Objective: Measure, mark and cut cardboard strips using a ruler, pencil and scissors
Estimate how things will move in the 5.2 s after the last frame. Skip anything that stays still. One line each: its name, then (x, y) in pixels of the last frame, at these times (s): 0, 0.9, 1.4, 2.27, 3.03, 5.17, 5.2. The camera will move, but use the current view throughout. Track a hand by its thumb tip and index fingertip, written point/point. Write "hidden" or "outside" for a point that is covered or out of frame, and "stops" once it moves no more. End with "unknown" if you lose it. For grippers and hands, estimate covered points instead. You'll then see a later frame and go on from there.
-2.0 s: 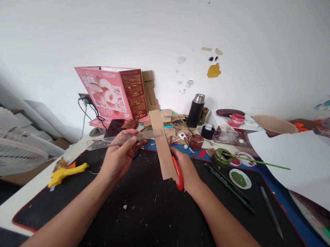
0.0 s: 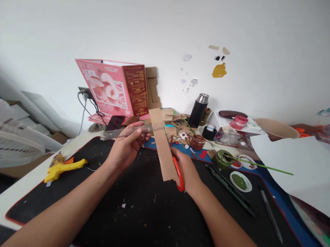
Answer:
clear plastic ruler: (133, 131) (131, 131) (130, 131) (130, 131) (131, 131) (143, 175) (143, 175)
left hand: (143, 128)/(142, 124) (143, 130)/(142, 124) (143, 130)/(142, 125) (144, 129)/(143, 125) (144, 129)/(142, 125) (166, 125)/(160, 133) (165, 125)/(161, 133)

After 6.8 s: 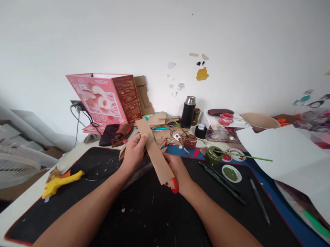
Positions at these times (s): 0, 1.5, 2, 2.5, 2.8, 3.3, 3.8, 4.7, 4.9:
brown cardboard strip: (154, 151) (158, 155) (157, 155) (157, 156) (157, 156) (157, 156) (157, 157) (160, 161) (161, 160)
red and yellow scissors: (171, 176) hidden (170, 167) stops
left hand: (151, 133)/(149, 140) (153, 137)/(150, 146) (155, 136)/(150, 146) (155, 136)/(149, 146) (155, 136)/(148, 146) (156, 137)/(149, 147) (156, 138)/(150, 146) (158, 139)/(153, 148) (159, 141)/(154, 149)

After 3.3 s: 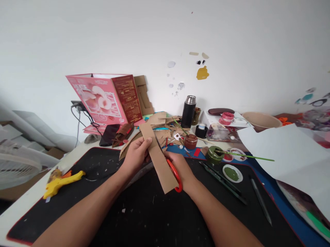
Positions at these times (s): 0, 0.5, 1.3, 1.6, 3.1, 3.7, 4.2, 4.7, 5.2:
brown cardboard strip: (157, 156) (157, 157) (160, 161) (161, 160) (158, 164) (159, 167) (157, 166) (160, 170) (159, 170)
left hand: (155, 137)/(149, 147) (156, 138)/(150, 146) (158, 139)/(153, 148) (159, 141)/(155, 149) (148, 132)/(144, 145) (150, 132)/(145, 146) stops
right hand: (160, 159)/(157, 164) (160, 161)/(157, 167) (154, 158)/(151, 160) (158, 159)/(154, 163) (155, 164)/(151, 163) (159, 166)/(155, 169) (158, 164)/(151, 165) (155, 163)/(151, 165) (159, 165)/(155, 169)

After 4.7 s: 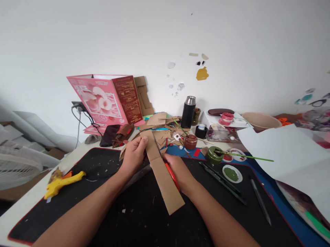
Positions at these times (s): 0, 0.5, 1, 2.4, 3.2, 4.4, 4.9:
brown cardboard strip: (160, 171) (160, 171) (160, 171) (162, 174) (165, 177) (151, 177) (160, 175)
left hand: (151, 135)/(146, 149) (151, 135)/(147, 148) (150, 135)/(146, 148) (154, 138)/(149, 150) (157, 140)/(152, 153) (151, 135)/(153, 141) (155, 138)/(156, 143)
right hand: (155, 164)/(151, 165) (159, 165)/(155, 170) (159, 165)/(153, 167) (157, 164)/(152, 165) (157, 160)/(151, 164) (155, 156)/(160, 162) (154, 156)/(161, 164)

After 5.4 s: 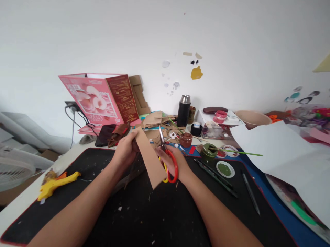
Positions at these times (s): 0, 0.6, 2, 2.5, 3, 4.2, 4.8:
brown cardboard strip: (149, 157) (144, 138) (141, 133) (143, 137) (148, 137) (148, 177) (148, 177)
red and yellow scissors: (167, 159) (167, 156) (160, 155) (158, 156) (171, 151) (182, 149) (168, 156)
left hand: (139, 131)/(139, 133) (123, 123)/(125, 124) (148, 135)/(147, 141) (136, 127)/(135, 137) (145, 134)/(142, 144) (134, 201)/(133, 207) (124, 187)/(116, 186)

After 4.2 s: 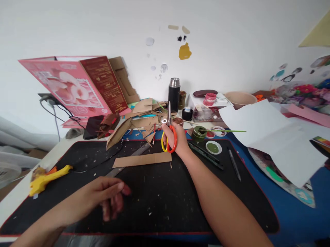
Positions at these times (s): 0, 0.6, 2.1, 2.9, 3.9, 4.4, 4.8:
brown cardboard strip: (143, 160) (143, 160) (143, 160) (142, 164) (147, 127) (144, 126) (142, 116)
clear plastic ruler: (131, 158) (131, 158) (142, 155) (154, 122) (140, 136) (142, 139) (151, 129)
red and yellow scissors: (169, 130) (158, 139) (165, 137) (159, 139) stops
left hand: (127, 184)/(129, 189) (119, 174)/(111, 174) (123, 157)/(121, 163) (119, 161)/(119, 159) (121, 127)/(121, 127) (123, 130)/(124, 128) (125, 127)/(126, 124)
right hand: (160, 122)/(163, 130) (148, 137)/(154, 139) (162, 136)/(167, 133) (153, 128)/(156, 136) (147, 143)/(154, 150) (149, 141)/(155, 146) (159, 126)/(163, 140)

